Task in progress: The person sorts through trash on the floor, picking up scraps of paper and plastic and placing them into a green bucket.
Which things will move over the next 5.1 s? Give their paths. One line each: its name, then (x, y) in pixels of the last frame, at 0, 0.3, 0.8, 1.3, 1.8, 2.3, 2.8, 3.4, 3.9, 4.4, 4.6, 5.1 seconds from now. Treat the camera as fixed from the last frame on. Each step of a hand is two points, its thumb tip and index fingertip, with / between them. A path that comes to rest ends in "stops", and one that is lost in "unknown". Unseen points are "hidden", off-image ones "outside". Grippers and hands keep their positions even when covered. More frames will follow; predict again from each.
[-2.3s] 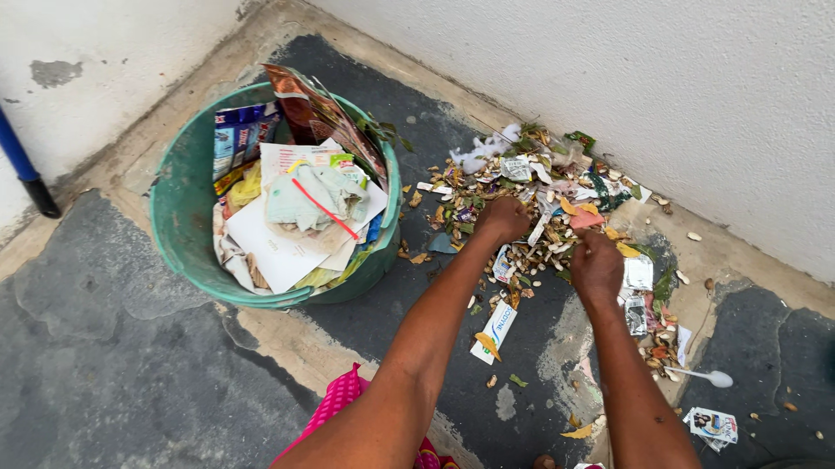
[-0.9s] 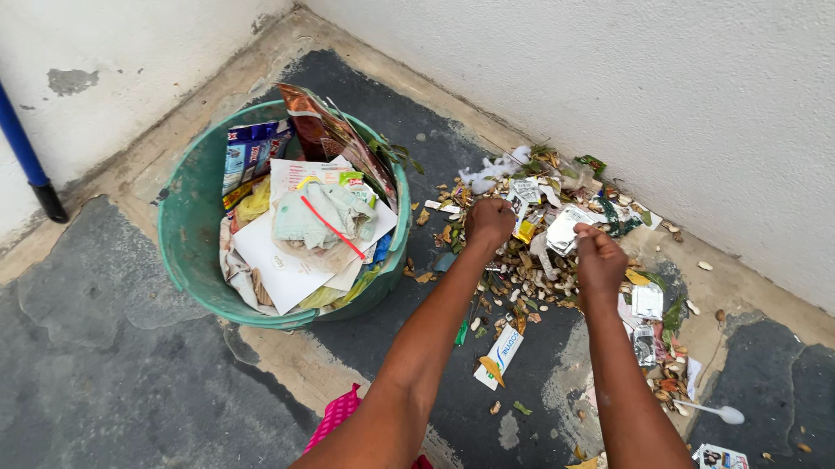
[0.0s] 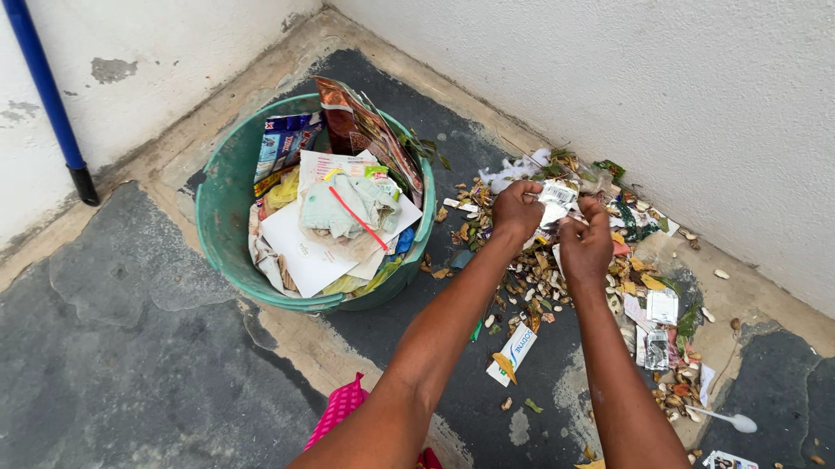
crumpled silver wrapper with barcode: (557, 199) (562, 198) (547, 173) (484, 145) (389, 159) (362, 178) (368, 194) (381, 196) (385, 193) (380, 197) stops
left hand: (541, 206)/(539, 190) (547, 203)/(547, 190) (536, 170)/(530, 170) (478, 137)/(476, 137) (388, 151)/(384, 153) (366, 173)/(364, 172) (354, 187)/(357, 179) (369, 209)/(375, 195) (372, 213)/(378, 192) (364, 175)/(366, 151) (369, 146)/(369, 138) (489, 124)/(478, 130)
right hand: (564, 218)/(582, 198) (563, 208)/(580, 190) (550, 182)/(566, 163) (487, 159)/(508, 148) (397, 177)/(402, 161) (363, 231)/(357, 189) (379, 245)/(363, 209) (387, 242)/(384, 212) (388, 242)/(380, 205) (362, 231)/(363, 200) (367, 219)/(359, 187) (478, 191)/(470, 179)

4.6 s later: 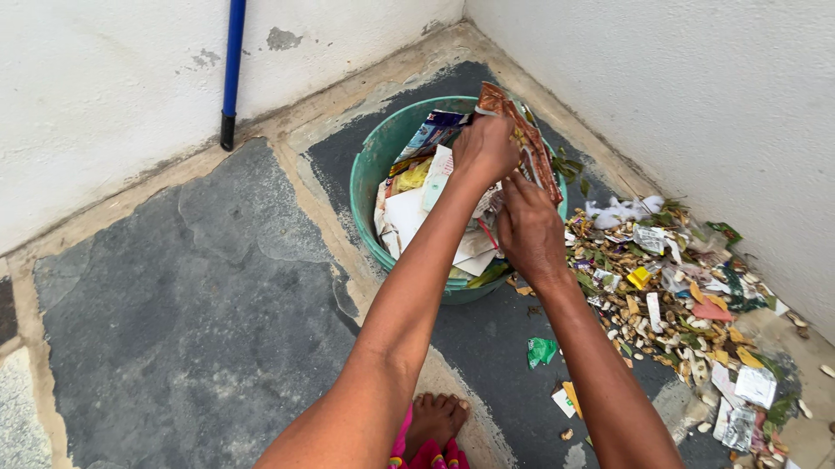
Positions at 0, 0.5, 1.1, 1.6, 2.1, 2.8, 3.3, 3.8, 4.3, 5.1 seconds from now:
white and blue paper carton: (566, 400) (566, 400) (566, 400) (602, 352) (643, 272) (629, 268) (649, 229) (688, 230) (675, 205) (548, 144)
left hand: (511, 145)/(511, 138) (645, 146)/(630, 150) (641, 274)/(638, 263) (619, 281)/(621, 275) (604, 285)/(606, 282) (602, 285)/(605, 262) (643, 248)/(622, 229) (670, 247)/(680, 216) (663, 219)/(673, 191) (556, 152)/(560, 134)
right hand: (506, 207)/(506, 178) (620, 205)/(615, 192) (627, 304)/(624, 303) (554, 385)/(552, 381) (629, 328)/(635, 317) (605, 299)/(602, 284) (630, 275)/(631, 258) (648, 257)/(658, 237) (641, 218)/(653, 206) (533, 173)/(540, 172)

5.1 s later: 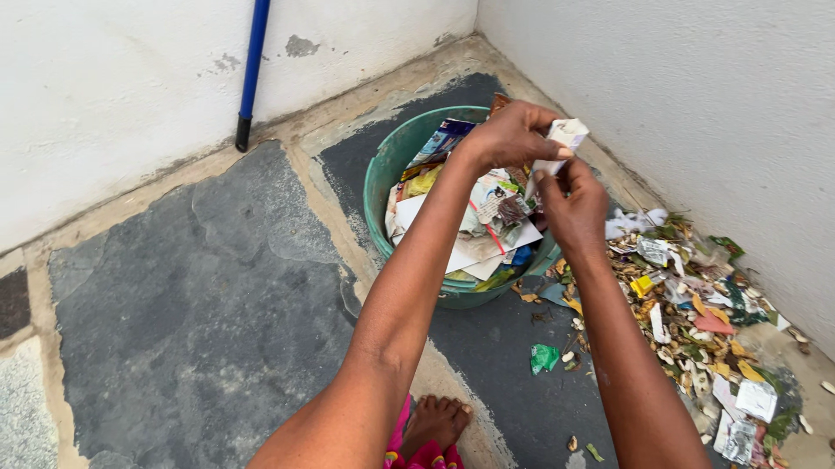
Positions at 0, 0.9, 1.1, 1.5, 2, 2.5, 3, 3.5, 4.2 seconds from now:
white and blue paper carton: (558, 146) (507, 167) (493, 152) (468, 163) (439, 175) stops
square white and silver shampoo sachet: (757, 400) (757, 400) (757, 400) (757, 400) (757, 400) (757, 400) (757, 400) (734, 364) (732, 353)
left hand: (565, 154)/(569, 137) (521, 169)/(520, 162) (506, 171)/(498, 156) (459, 174)/(458, 163) (572, 139)/(559, 134) (683, 220)/(668, 216) (725, 285)/(704, 273) (707, 348)/(688, 344) (684, 349)/(666, 349)
right hand: (543, 174)/(549, 173) (498, 207)/(511, 187) (503, 206)/(522, 179) (516, 208)/(526, 186) (546, 203)/(539, 192) (623, 241)/(622, 248) (702, 297)/(706, 290) (731, 391)/(750, 382) (716, 370)/(719, 365)

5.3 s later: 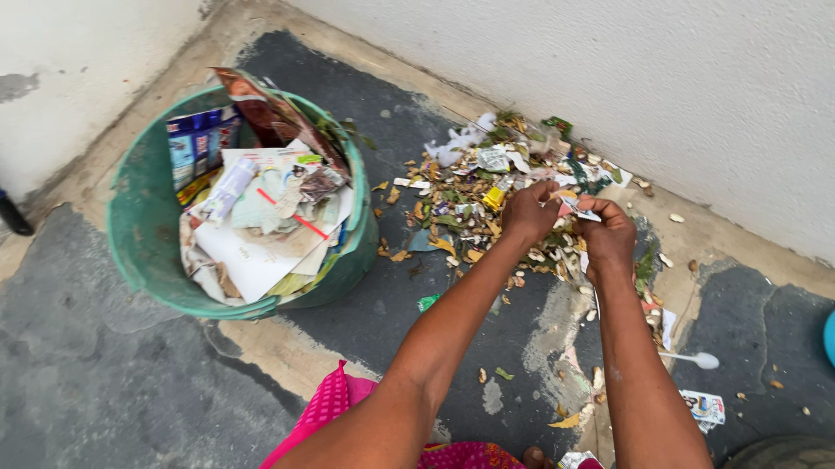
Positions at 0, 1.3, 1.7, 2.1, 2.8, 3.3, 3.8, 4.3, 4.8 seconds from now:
square white and silver shampoo sachet: (579, 208) (429, 153) (368, 128) (286, 161) (290, 194) (313, 194) (328, 198) (292, 204) (281, 198)
left hand: (557, 202)/(557, 191) (436, 117)/(438, 114) (363, 99)/(367, 94) (288, 154)/(286, 151) (280, 206)/(276, 197) (299, 223)/(311, 196) (316, 205)/(313, 200) (280, 194)/(289, 167) (314, 110)/(311, 101)
right hand: (577, 222)/(580, 206) (448, 160)/(443, 141) (390, 144)/(406, 117) (314, 165)/(303, 144) (306, 245)/(283, 216) (312, 259)/(292, 229) (313, 266)/(305, 241) (295, 229)/(290, 186) (312, 180)/(296, 130)

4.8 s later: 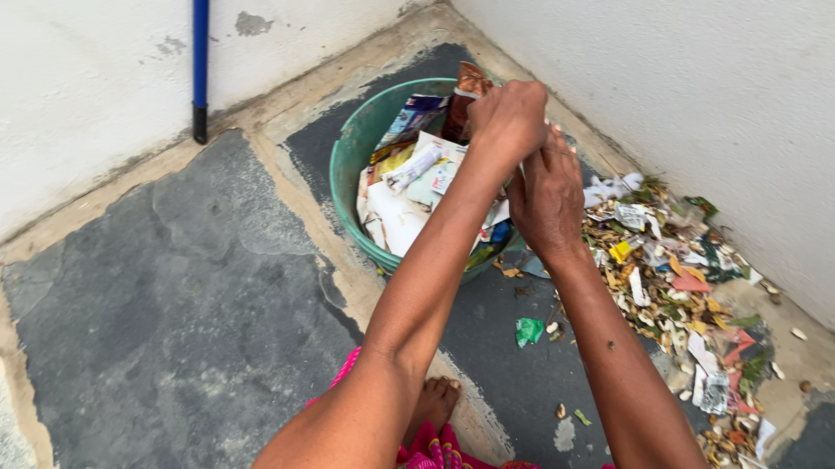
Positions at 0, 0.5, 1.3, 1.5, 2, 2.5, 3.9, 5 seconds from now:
printed silver foil sachet: (714, 392) (714, 392) (714, 392) (714, 392) (711, 367) hidden (701, 288) (668, 234)
left hand: (535, 119)/(532, 112) (663, 169)/(649, 169) (700, 327)/(681, 323) (693, 343)/(675, 341) (692, 344)/(663, 334) (706, 355)/(681, 338) (668, 293)/(671, 288) (637, 236)/(652, 227)
right hand: (519, 173)/(528, 130) (630, 210)/(653, 169) (730, 362)/(744, 353) (713, 388)/(737, 378) (690, 382)/(699, 373) (675, 379)/(690, 362) (678, 300)/(689, 291) (691, 264)/(697, 253)

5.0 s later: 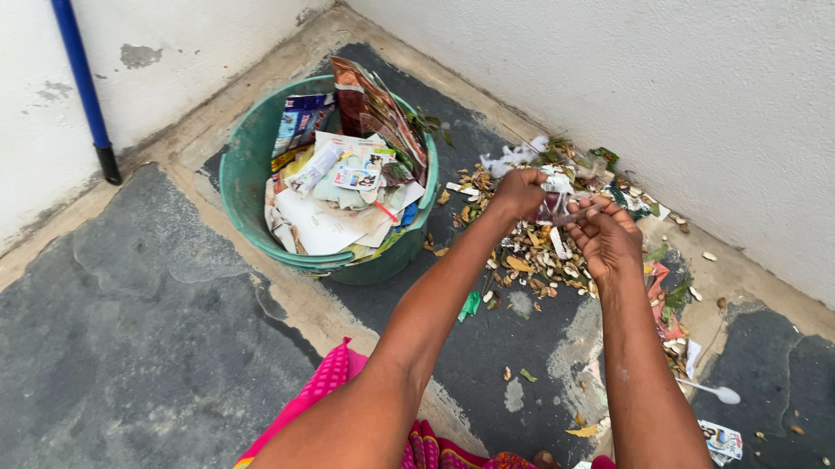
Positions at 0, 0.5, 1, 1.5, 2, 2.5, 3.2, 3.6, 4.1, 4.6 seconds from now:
printed silver foil sachet: (557, 186) (482, 105) (382, 119) (374, 173) (384, 164) (361, 163) stops
dark red pill blister strip: (564, 214) (519, 130) (398, 129) (382, 174) (376, 173) stops
left hand: (545, 195)/(558, 184) (456, 116)/(471, 103) (374, 118)/(380, 119) (354, 161)/(360, 156) (365, 151)/(356, 142) (400, 96)/(395, 78) (540, 127)/(536, 110) (543, 183)/(540, 175) (507, 211)/(502, 200) (499, 213)/(499, 204)
right hand: (592, 212)/(595, 201) (532, 161)/(537, 152) (398, 156)/(387, 152) (382, 187)/(379, 189) (392, 182)/(396, 154) (410, 145)/(400, 137) (562, 150)/(550, 141) (570, 195)/(567, 184) (530, 224)/(525, 220) (517, 231)/(520, 217)

